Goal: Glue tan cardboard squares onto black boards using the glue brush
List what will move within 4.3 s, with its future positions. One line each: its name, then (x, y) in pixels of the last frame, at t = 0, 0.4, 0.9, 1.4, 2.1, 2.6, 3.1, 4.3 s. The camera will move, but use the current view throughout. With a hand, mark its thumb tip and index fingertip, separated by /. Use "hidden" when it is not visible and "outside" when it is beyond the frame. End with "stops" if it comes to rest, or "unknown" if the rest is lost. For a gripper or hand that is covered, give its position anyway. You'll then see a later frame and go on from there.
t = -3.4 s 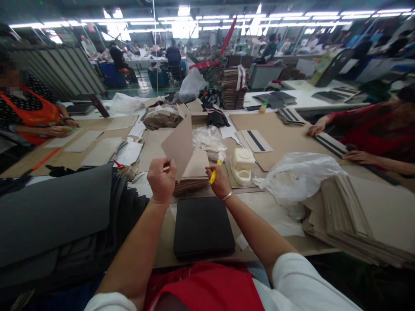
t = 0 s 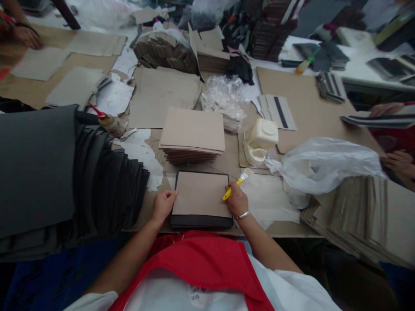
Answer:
yellow-handled glue brush: (235, 186) (232, 185) (241, 184) (227, 180) (268, 209) (248, 206) (238, 181) (231, 186)
thin white strip: hidden hidden hidden hidden (244, 221) (229, 207) (204, 182) (203, 179)
left hand: (177, 192)/(176, 200) (176, 192)/(172, 194) (200, 204)/(200, 192) (203, 207)/(202, 192) (201, 212)/(197, 197) (222, 208)/(216, 197) (186, 182)/(184, 188) (185, 200)/(179, 186)
right hand: (228, 189)/(228, 188) (225, 188)/(228, 187) (229, 185)/(230, 178) (225, 175)/(224, 178) (257, 210)/(261, 206) (236, 214)/(234, 210) (227, 186)/(229, 181) (223, 193)/(221, 188)

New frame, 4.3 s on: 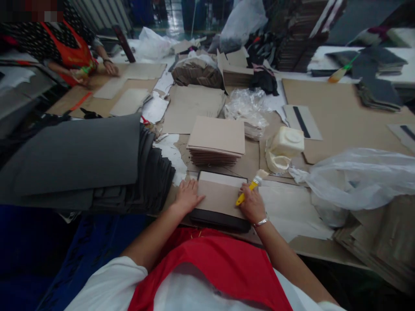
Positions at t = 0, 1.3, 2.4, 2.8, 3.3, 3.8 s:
yellow-handled glue brush: (250, 188) (263, 209) (212, 194) (237, 176) (266, 215) (225, 121)
black board: (78, 155) (225, 205) stops
left hand: (205, 196)/(200, 183) (211, 221)/(210, 206) (226, 225)/(229, 214) (227, 226)/(230, 214) (229, 227)/(231, 215) (235, 165)/(231, 146)
right hand: (242, 195)/(239, 189) (251, 209)/(253, 207) (207, 193)/(207, 193) (233, 172)/(233, 175) (264, 213)/(261, 218) (222, 115)/(220, 121)

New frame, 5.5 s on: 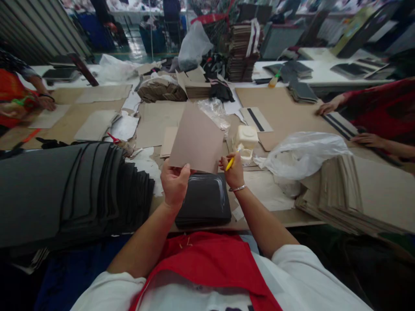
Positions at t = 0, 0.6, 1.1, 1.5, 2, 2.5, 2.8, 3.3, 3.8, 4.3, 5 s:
yellow-handled glue brush: (233, 159) (233, 184) (232, 186) (232, 186) (230, 187) (227, 186) (227, 186) (229, 178) (228, 179) (218, 179) (208, 175)
tan cardboard square: (196, 140) (201, 190) (201, 189) (202, 189) (201, 190) (200, 189) (200, 189) (201, 189) (202, 193) stops
left hand: (189, 163)/(182, 156) (180, 187)/(177, 191) (180, 184)/(178, 186) (180, 186)/(179, 187) (181, 186)/(179, 189) (181, 186)/(179, 188) (179, 187)/(178, 188) (180, 184)/(184, 172) (183, 182)/(185, 174) (202, 196)/(201, 183) (204, 203)/(207, 195)
right hand: (222, 157)/(226, 157) (225, 185)/(229, 185) (224, 185)/(227, 185) (224, 185)/(227, 185) (224, 187)/(226, 186) (223, 188)/(225, 186) (222, 187)/(223, 185) (222, 185)/(224, 179) (220, 187)/(223, 180) (208, 186)/(209, 181) (204, 172)/(204, 175)

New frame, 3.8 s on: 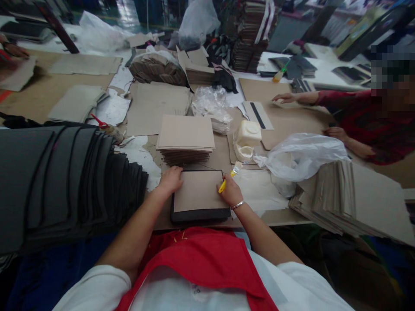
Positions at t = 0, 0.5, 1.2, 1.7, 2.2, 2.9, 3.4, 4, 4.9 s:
yellow-handled glue brush: (229, 178) (218, 177) (209, 172) (276, 186) (257, 198) (236, 190) (231, 180) (225, 178) (226, 171)
thin white strip: hidden hidden hidden hidden (239, 209) (217, 191) (202, 184) (197, 178) (198, 175)
left hand: (180, 178)/(183, 169) (200, 194)/(200, 180) (203, 202)/(206, 194) (195, 193)/(194, 186) unknown
right hand: (220, 186)/(223, 178) (207, 184)/(209, 179) (204, 169)/(205, 172) (266, 179)/(262, 176) (252, 200)/(249, 196) (224, 196)/(223, 192) (218, 186)/(223, 183) (212, 187)/(217, 181) (217, 176)/(219, 172)

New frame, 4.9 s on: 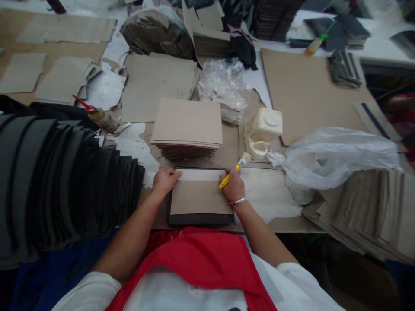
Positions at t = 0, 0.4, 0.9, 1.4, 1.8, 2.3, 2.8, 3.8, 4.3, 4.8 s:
yellow-handled glue brush: (233, 171) (233, 171) (227, 179) (234, 195) (214, 211) (231, 205) (241, 193) (272, 154) (263, 136) (249, 109)
black board: outside outside outside outside outside (177, 205) (200, 198) stops
left hand: (181, 172)/(177, 179) (180, 172)/(177, 179) (201, 190)/(199, 174) (53, 285)/(15, 290) outside (207, 254)/(214, 241) (183, 229)/(187, 205) (169, 204)/(171, 198) (178, 195)/(181, 189) (204, 155)/(201, 136)
right hand: (222, 176)/(225, 172) (222, 176)/(224, 172) (219, 185)/(218, 180) (214, 202)/(221, 187) (192, 222)/(197, 209) (212, 207)/(217, 200) (229, 197)/(228, 191) (268, 156)/(266, 154) unknown

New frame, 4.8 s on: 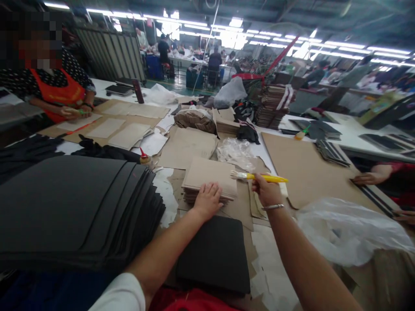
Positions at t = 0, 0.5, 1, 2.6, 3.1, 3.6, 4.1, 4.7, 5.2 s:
yellow-handled glue brush: (258, 177) (210, 158) (249, 168) (257, 216) (268, 257) (251, 253) (248, 253) (247, 247) (245, 239)
tan cardboard square: (211, 176) (211, 176) (211, 176) (217, 184) (221, 239) (213, 241) stops
left hand: (222, 204)/(221, 189) (225, 204)/(221, 188) (223, 196)/(220, 188) (195, 200)/(195, 201) (187, 249)/(184, 255) (185, 252)/(179, 264) (186, 253)/(178, 265) (184, 251)/(179, 262) (198, 252)/(205, 245)
right hand: (254, 174)/(254, 176) (205, 157)/(206, 159) (246, 167)/(245, 171) (246, 212)/(252, 210) (254, 255)/(258, 254) (242, 250)/(244, 249) (241, 250)/(243, 248) (238, 248)/(240, 245) (240, 249)/(237, 241)

